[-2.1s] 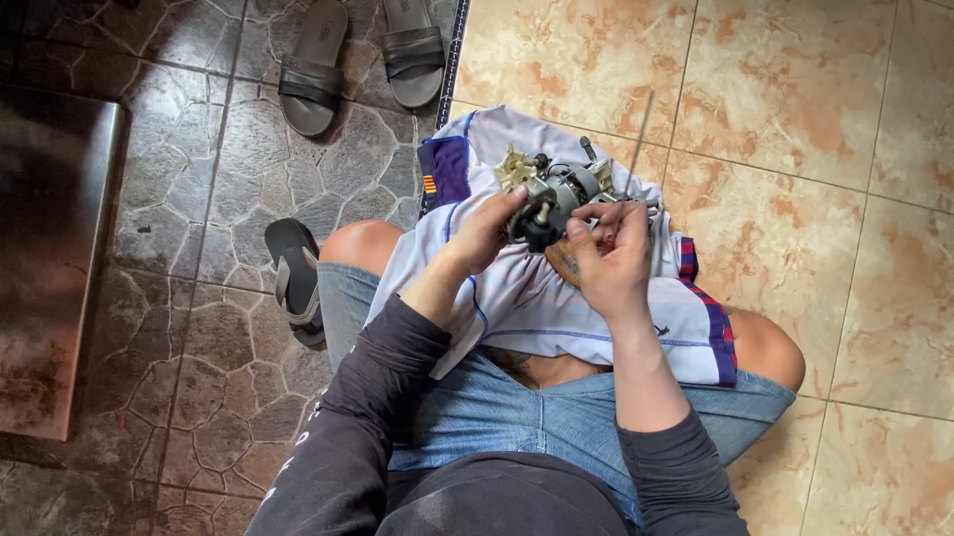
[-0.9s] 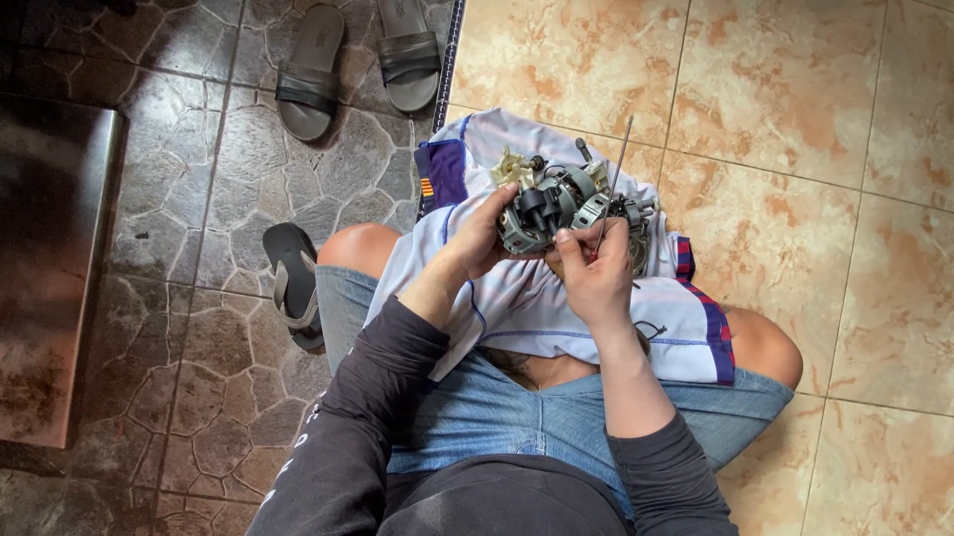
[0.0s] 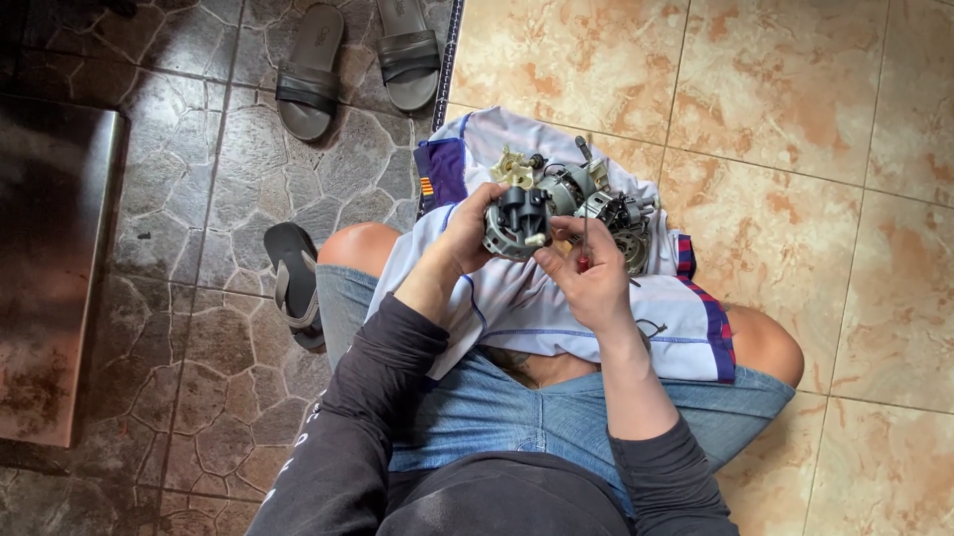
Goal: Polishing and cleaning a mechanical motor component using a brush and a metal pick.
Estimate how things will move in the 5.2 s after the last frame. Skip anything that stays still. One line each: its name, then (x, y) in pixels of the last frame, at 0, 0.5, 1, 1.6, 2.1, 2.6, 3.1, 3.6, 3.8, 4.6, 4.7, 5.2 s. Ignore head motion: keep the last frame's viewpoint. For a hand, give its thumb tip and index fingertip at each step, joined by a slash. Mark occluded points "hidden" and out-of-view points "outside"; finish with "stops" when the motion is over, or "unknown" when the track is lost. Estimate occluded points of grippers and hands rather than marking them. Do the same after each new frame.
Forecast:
round metal motor end housing with black gearbox: (517, 223) (524, 224) (527, 228) (539, 225) (507, 235) (520, 259) (520, 263) (500, 245) (518, 258) stops
thin screwdriver with red handle: (586, 220) (588, 211) (597, 232) (610, 209) (611, 245) (604, 256) (609, 257) (650, 252) (672, 242) (625, 205) (612, 182) (599, 245)
left hand: (496, 181)/(516, 200) (507, 183)/(521, 202) (516, 189)/(528, 209) (521, 186)/(543, 206) (501, 216)/(517, 191) (519, 253)/(539, 225) (522, 245)/(539, 228) (505, 211)/(502, 217) (516, 236)/(522, 229) (512, 198)/(513, 191) (511, 197)/(512, 192) (533, 202)/(520, 187)
right hand: (533, 252)/(552, 223) (546, 247)/(561, 224) (549, 257)/(569, 228) (555, 244)/(575, 237) (595, 268)/(595, 256) (600, 289)/(594, 275) (602, 291)/(597, 278) (636, 282)/(634, 271) (659, 272)/(661, 265) (586, 203)/(608, 216) (585, 211)/(599, 217) (600, 270)/(599, 244)

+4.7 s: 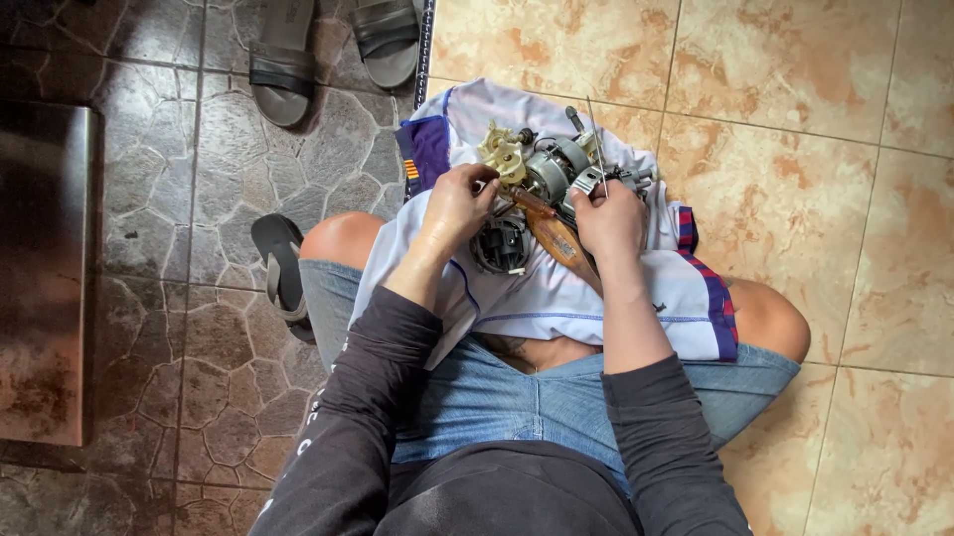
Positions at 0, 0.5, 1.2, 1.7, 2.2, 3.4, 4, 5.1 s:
round metal motor end housing with black gearbox: (501, 244) (501, 244) (517, 204) (450, 170) (473, 179) (485, 197) (504, 199) (492, 201)
thin screwdriver with red handle: (601, 164) (578, 236) (537, 266) (510, 287) stops
wooden brush with black bristles: (568, 252) (568, 252) (568, 252) (566, 259) (603, 257) (530, 250) (562, 258) (549, 259)
left hand: (496, 185)/(498, 180) (518, 190)/(505, 174) (489, 223)/(515, 167) (401, 132)/(443, 123) (411, 133)/(470, 145) (444, 150)/(488, 165) (469, 157)/(491, 166) (464, 185)/(494, 134)
right hand: (575, 195)/(591, 200) (591, 258)/(590, 231) (528, 280)/(522, 255) (578, 280)/(593, 252) (615, 263)/(628, 264) (532, 249)/(558, 234) (568, 254)/(596, 240) (553, 260)/(576, 250)

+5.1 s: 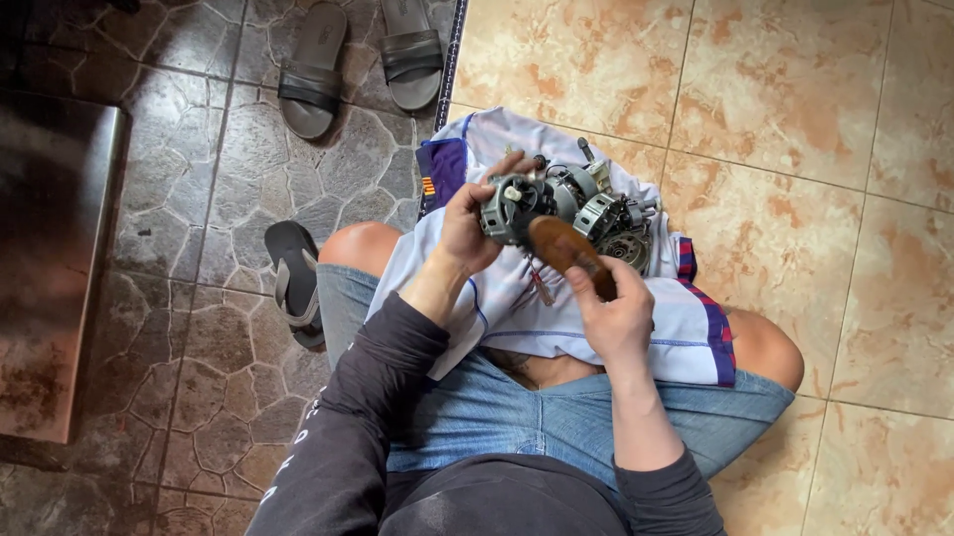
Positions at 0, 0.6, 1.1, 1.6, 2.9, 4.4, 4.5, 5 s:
round metal motor end housing with black gearbox: (513, 210) (524, 252) (526, 270) (524, 257) (509, 218) (534, 244) (536, 251) (552, 229)
wooden brush with black bristles: (577, 258) (633, 246) (597, 265) (635, 257) (572, 282) (613, 237) (604, 236) (622, 255)
left hand: (488, 192)/(520, 148) (512, 194)/(564, 204) (527, 215)/(567, 209) (524, 213)/(558, 178) (484, 181)/(495, 185) (532, 208)/(555, 207) (534, 207)/(558, 215) (508, 196)/(543, 208)
right hand: (568, 270)/(589, 262) (639, 259)/(633, 248) (586, 283)/(607, 256) (625, 268)/(641, 251) (554, 295)/(591, 290) (560, 271)/(601, 244) (546, 266)/(577, 263) (561, 274)/(584, 257)

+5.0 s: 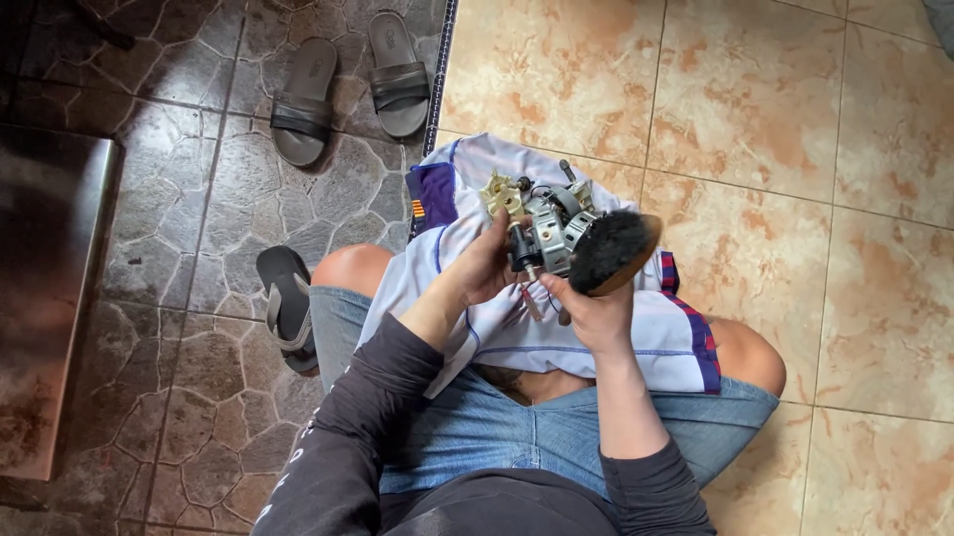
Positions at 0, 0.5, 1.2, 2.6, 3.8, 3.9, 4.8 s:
round metal motor end housing with black gearbox: (540, 240) (512, 225) (503, 235) (509, 248) (530, 233) (523, 238) (521, 229)
wooden brush with black bristles: (607, 261) (576, 256) (570, 273) (552, 269) (559, 275) (549, 292) (572, 279)
left hand: (497, 210)/(531, 220) (482, 199)/(504, 180) (479, 199)/(508, 187) (497, 204)/(519, 213) (512, 205)/(529, 195) (492, 190)/(515, 192) (498, 196)/(510, 188)
right hand: (550, 281)/(571, 264) (573, 277)/(590, 241) (560, 295)/(579, 260) (531, 284)/(566, 252) (544, 297)/(568, 258) (534, 316)/(557, 271) (557, 299)/(581, 259)

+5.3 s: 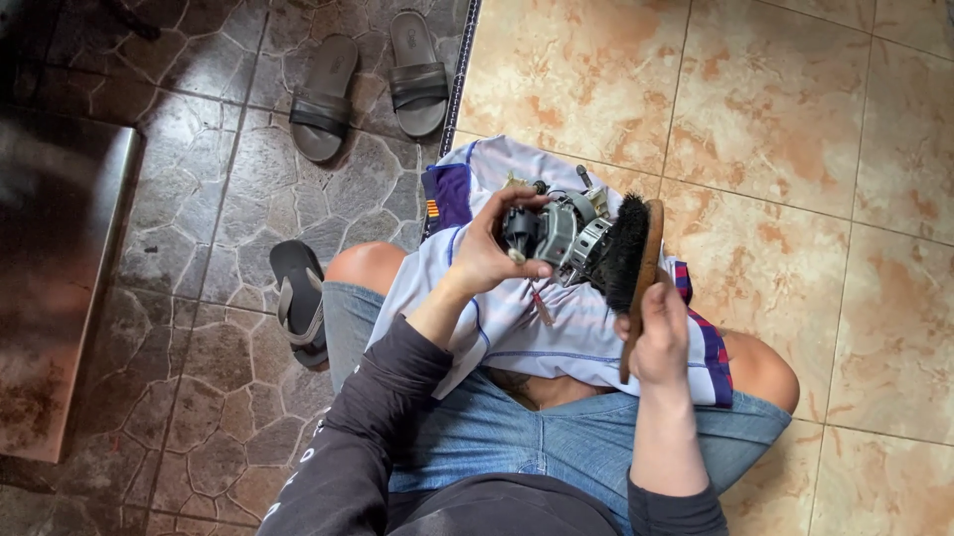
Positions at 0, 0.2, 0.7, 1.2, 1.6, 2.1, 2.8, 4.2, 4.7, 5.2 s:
round metal motor end housing with black gearbox: (540, 234) (548, 247) (564, 240) (534, 239) (510, 210) (503, 203) (502, 193) (543, 269) (516, 234) (494, 223)
wooden brush with black bristles: (638, 271) (623, 255) (633, 244) (603, 244) (546, 259) (570, 263) (591, 258) (604, 234) (615, 213) (555, 254)
left hand: (552, 283)/(532, 190) (560, 293)/(551, 229) (569, 287)/(541, 190) (513, 208)/(523, 204) (500, 200)/(495, 192) (496, 202)/(485, 200) (537, 234)/(493, 198) (531, 224)/(535, 215) (502, 193)/(521, 203) (463, 190)/(504, 180)
right hand: (658, 282)/(637, 261) (594, 272)/(590, 275) (580, 261)/(597, 259) (558, 269)/(576, 257) (523, 272)/(559, 239) (552, 273)/(578, 257) (592, 268)/(602, 263) (585, 255)/(604, 255) (612, 240)/(605, 235) (539, 269)/(557, 240)

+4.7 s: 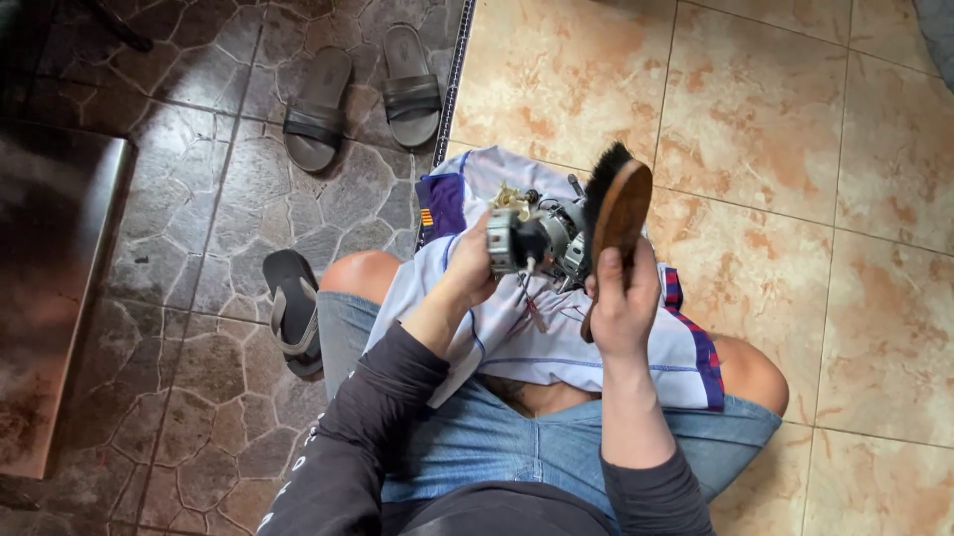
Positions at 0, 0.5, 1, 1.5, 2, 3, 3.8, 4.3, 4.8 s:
round metal motor end housing with black gearbox: (516, 241) (494, 231) (499, 234) (501, 234) (497, 221) stops
thin screwdriver with red handle: (531, 305) (531, 305) (531, 305) (531, 305) (531, 305) (530, 292) (569, 284) (549, 279) (548, 284)
wooden brush with black bristles: (616, 220) (556, 260) (572, 254) (575, 266) (618, 257) (616, 278) stops
left hand: (502, 201)/(521, 211) (463, 198)/(504, 188) (473, 207)/(494, 198) (469, 205)/(502, 209) (464, 198)/(497, 202) (475, 199)/(507, 200) (476, 202)/(491, 202) (475, 203)/(492, 196) (484, 212)/(490, 185)
right hand: (612, 247)/(604, 242) (539, 276)/(556, 247) (563, 275)/(581, 242) (570, 291)/(584, 254) (614, 278)/(637, 254) (526, 310)/(536, 295) (591, 325)/(575, 297) (571, 328)/(552, 298) (566, 326)/(544, 303)

